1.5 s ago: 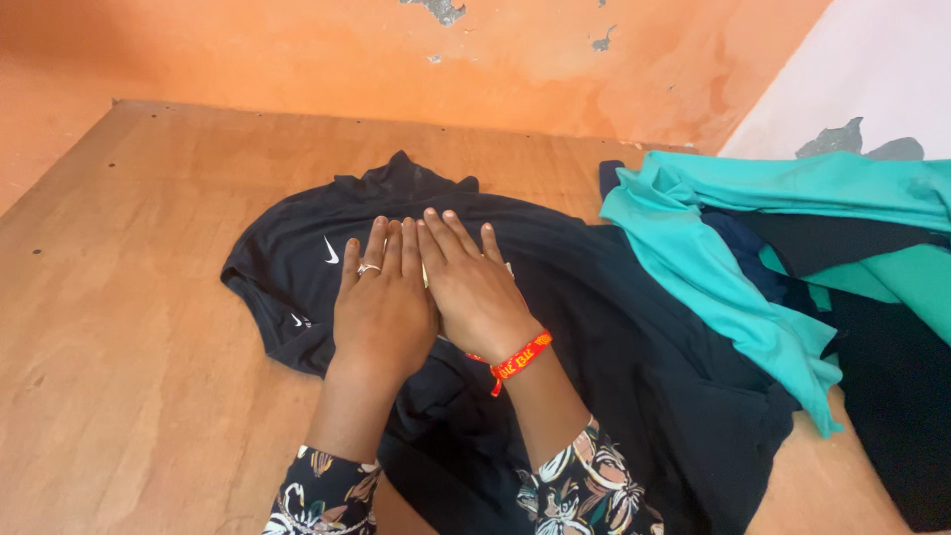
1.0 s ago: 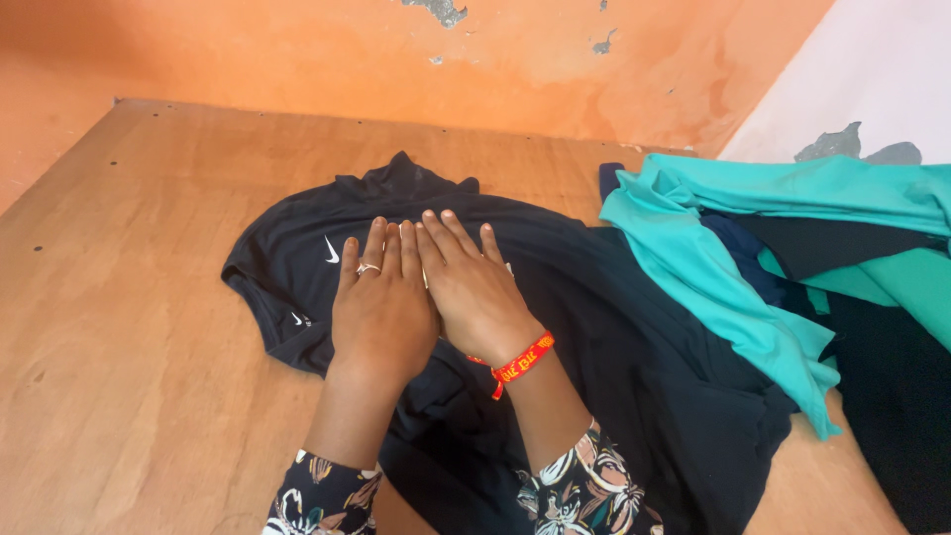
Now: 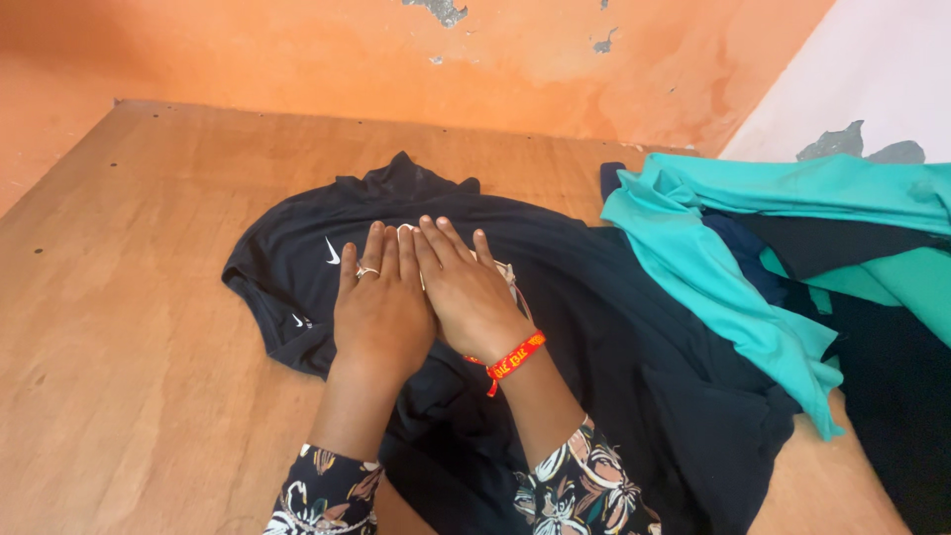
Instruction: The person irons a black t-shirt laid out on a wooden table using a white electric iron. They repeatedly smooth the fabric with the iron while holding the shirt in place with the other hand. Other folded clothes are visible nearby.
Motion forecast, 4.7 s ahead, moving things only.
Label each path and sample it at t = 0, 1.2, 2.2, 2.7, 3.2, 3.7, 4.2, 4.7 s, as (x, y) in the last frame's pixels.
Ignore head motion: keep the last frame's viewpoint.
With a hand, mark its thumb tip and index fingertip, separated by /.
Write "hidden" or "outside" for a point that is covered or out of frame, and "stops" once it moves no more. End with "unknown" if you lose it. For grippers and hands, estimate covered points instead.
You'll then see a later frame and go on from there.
white electric iron: (441, 273) (437, 273) (435, 275) (476, 337) (393, 269) (488, 299) (502, 333) (367, 285)
black t-shirt with white logo: (535, 351) (535, 351) (535, 351) (526, 348) (525, 351) (516, 343) (525, 362) (519, 367)
left hand: (417, 288)/(404, 228) (432, 286)/(400, 231) (418, 326)/(330, 272) (386, 358)/(313, 282) (390, 358)/(305, 287) (373, 357)/(335, 287) (388, 486)/(421, 428) outside/(353, 488)
right hand: (435, 297)/(413, 229) (436, 285)/(423, 228) (412, 242)/(423, 221) (466, 312)/(461, 286) (369, 234)/(382, 193) (475, 270)/(480, 223) (495, 316)/(484, 288) (342, 255)/(350, 215)

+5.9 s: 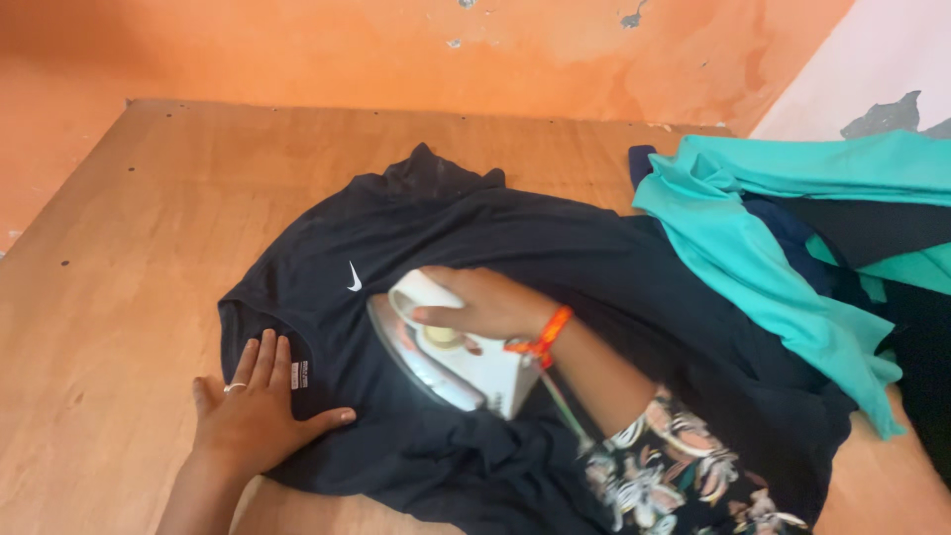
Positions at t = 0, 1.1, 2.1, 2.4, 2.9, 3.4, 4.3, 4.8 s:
white electric iron: (449, 343) (406, 368) (380, 342) (410, 304) (447, 353) (343, 291) (361, 301) (435, 367)
left hand: (348, 415)/(278, 337) (435, 367)/(415, 323) (408, 312)/(381, 287) (444, 261)/(418, 256) (383, 404)/(323, 331) (384, 429)/(300, 351) (376, 444)/(294, 357) (342, 450)/(290, 356)
right hand: (414, 316)/(413, 287) (523, 362)/(528, 300) (527, 362)/(532, 301) (539, 344)/(534, 299) (484, 346)/(475, 297) (341, 270)/(345, 221) (354, 281)/(356, 230) (437, 349)/(424, 297)

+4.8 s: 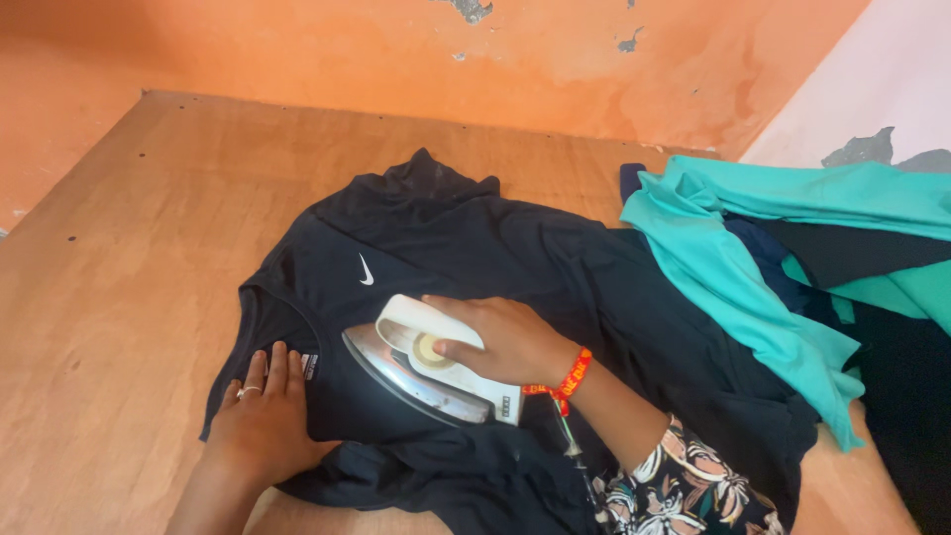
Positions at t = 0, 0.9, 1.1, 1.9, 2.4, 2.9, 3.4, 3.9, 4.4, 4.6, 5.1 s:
white electric iron: (434, 364) (422, 362) (425, 362) (349, 292) (390, 345) (313, 299) (408, 341) (380, 286) (416, 348) (389, 316) (430, 307)
left hand: (338, 445)/(291, 350) (325, 383)/(275, 355) (321, 301)/(307, 298) (270, 282)/(256, 255) (258, 287)/(249, 263) (223, 283)/(207, 250) (287, 277)/(259, 253) (282, 281)/(256, 256) (280, 282)/(255, 257) (287, 267)/(261, 241) (330, 285)/(307, 250)
right hand: (437, 347)/(425, 296) (429, 345)/(406, 295) (434, 348)/(415, 295) (340, 269)/(333, 218) (389, 330)/(363, 277) (302, 281)/(289, 230) (412, 328)/(384, 274) (379, 265)/(367, 215) (421, 336)/(399, 279) (386, 298)/(375, 245) (432, 284)/(425, 228)

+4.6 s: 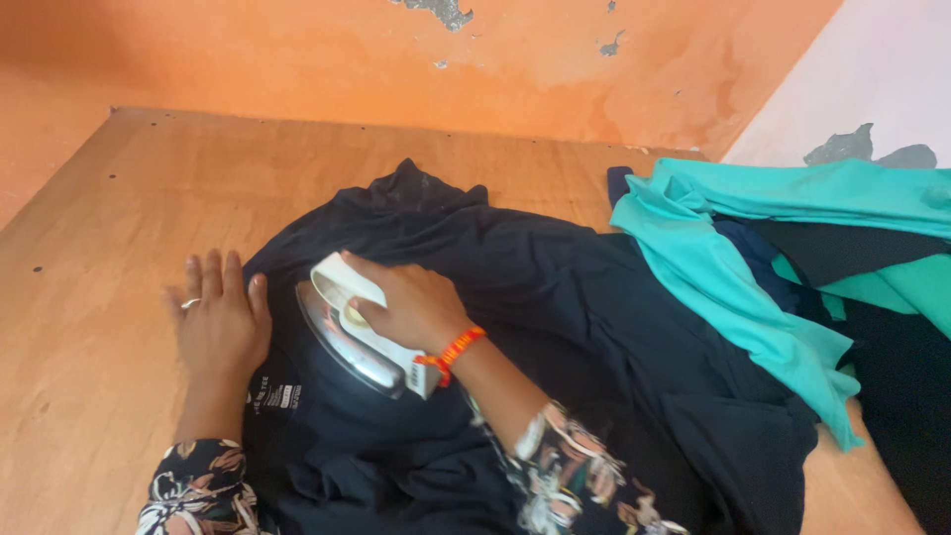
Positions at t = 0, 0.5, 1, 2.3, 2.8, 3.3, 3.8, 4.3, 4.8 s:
white electric iron: (363, 327) (405, 316) (398, 286) (457, 346) (406, 287) (441, 342) (438, 287) (431, 297) (452, 327)
left hand: (259, 279)/(231, 253) (306, 296)/(281, 260) (304, 296)/(294, 260) (296, 291)/(281, 259) (336, 298)/(313, 262) (334, 302)/(314, 264) (334, 298)/(313, 263) (371, 307)/(357, 270) (372, 310)/(357, 269)
right hand: (358, 308)/(346, 254) (406, 292)/(398, 235) (397, 265)/(386, 214) (463, 332)/(441, 274) (397, 262)/(399, 214) (450, 323)/(440, 264) (433, 259)/(437, 212) (430, 269)/(437, 220) (452, 298)/(460, 247)

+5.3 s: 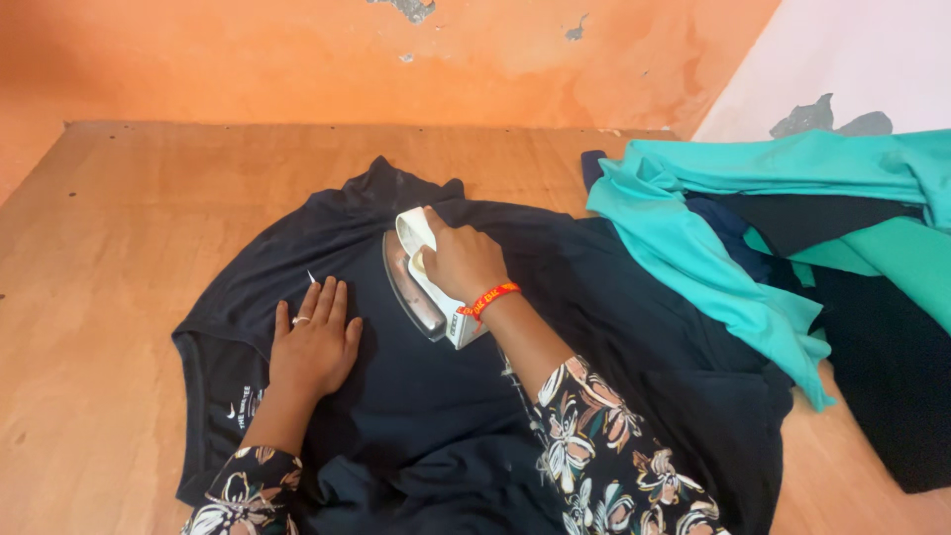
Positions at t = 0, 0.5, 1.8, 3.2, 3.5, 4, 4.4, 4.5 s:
white electric iron: (431, 279) (465, 298) (436, 299) (435, 313) (423, 298) stops
left hand: (356, 320)/(339, 281) (354, 320)/(336, 281) (344, 311)/(343, 274) (343, 298)/(336, 260) (340, 294)/(334, 258) stops
right hand: (425, 253)/(432, 208) (464, 276)/(465, 229) (435, 276)/(430, 225) (437, 292)/(423, 237) (423, 277)/(413, 226) (426, 273)/(416, 223) (423, 270)/(415, 221) (418, 268)/(412, 218)

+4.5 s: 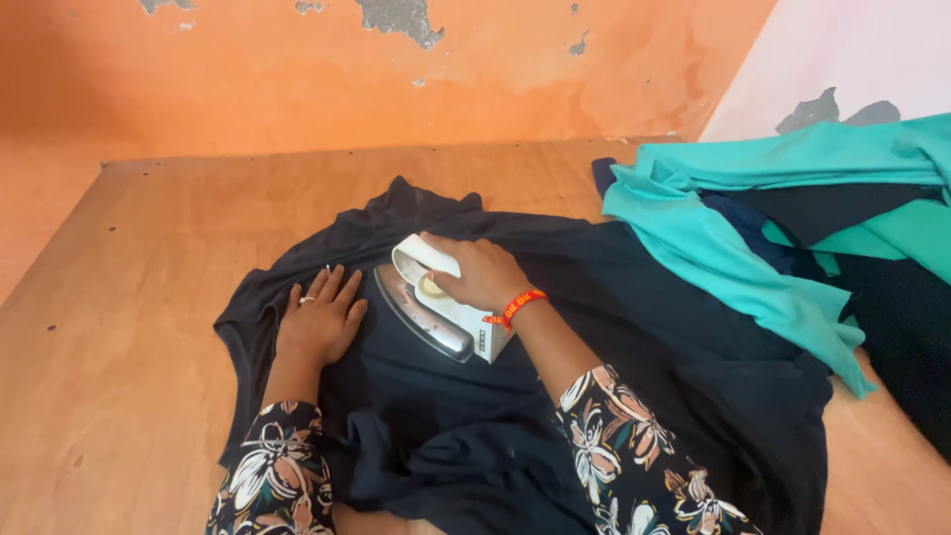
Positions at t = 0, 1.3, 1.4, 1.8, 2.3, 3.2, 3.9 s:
white electric iron: (438, 300) (438, 275) (438, 276) (466, 327) (410, 288) (430, 287) (464, 286)
left hand: (364, 303)/(356, 271) (348, 298)/(338, 269) (349, 301)/(337, 270) (341, 299)/(327, 268) (327, 297)/(299, 263) (356, 305)/(335, 278) (354, 308)/(333, 279)
right hand: (431, 275)/(423, 230) (429, 248)/(422, 205) (425, 251)/(418, 207) (468, 312)/(432, 269) (404, 268)/(389, 224) (424, 260)/(417, 217) (464, 264)/(451, 222)

